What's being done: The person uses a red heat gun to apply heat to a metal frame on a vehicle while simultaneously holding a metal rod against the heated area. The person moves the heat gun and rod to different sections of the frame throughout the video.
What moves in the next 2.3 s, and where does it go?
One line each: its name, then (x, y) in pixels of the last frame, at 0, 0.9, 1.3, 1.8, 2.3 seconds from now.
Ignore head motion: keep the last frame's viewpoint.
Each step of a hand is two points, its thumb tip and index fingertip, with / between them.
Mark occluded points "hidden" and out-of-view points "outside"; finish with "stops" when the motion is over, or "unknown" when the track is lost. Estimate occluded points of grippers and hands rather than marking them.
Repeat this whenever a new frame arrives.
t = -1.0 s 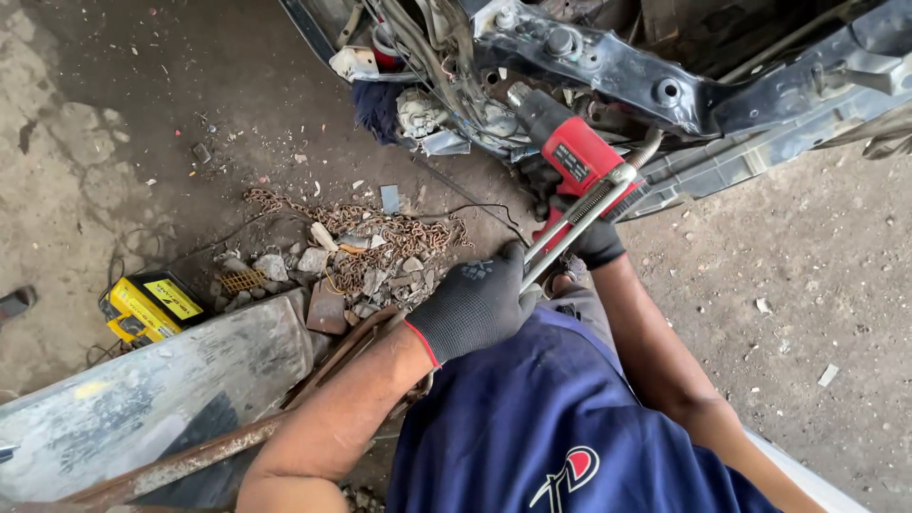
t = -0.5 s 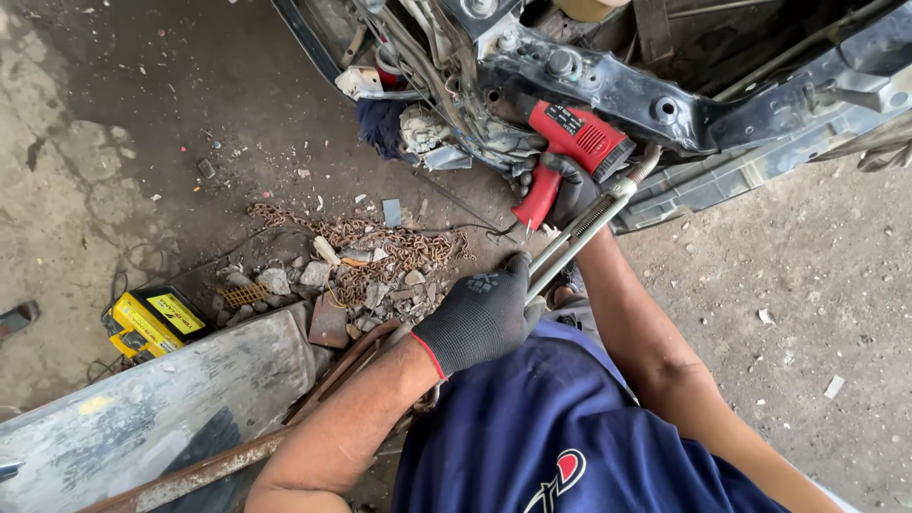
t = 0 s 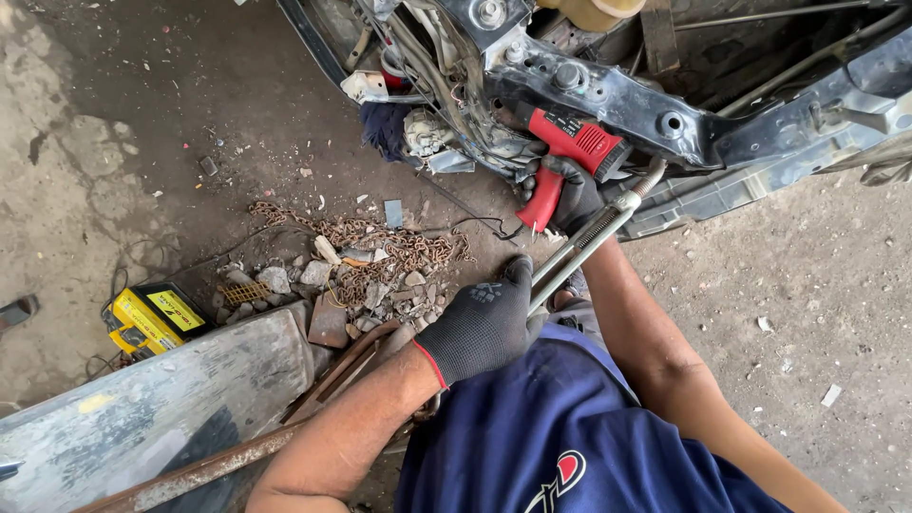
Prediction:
red heat gun: (570, 143) (557, 142) (572, 163) (517, 220) (425, 208)
left hand: (539, 314)/(518, 262) (536, 315)/(521, 268) (538, 317)/(520, 273) (483, 228)/(498, 244) (407, 186)/(427, 179)
right hand: (548, 162)/(535, 149) (536, 159)/(530, 161) (551, 200)/(552, 186) (523, 262)/(520, 248) (451, 263)/(446, 206)

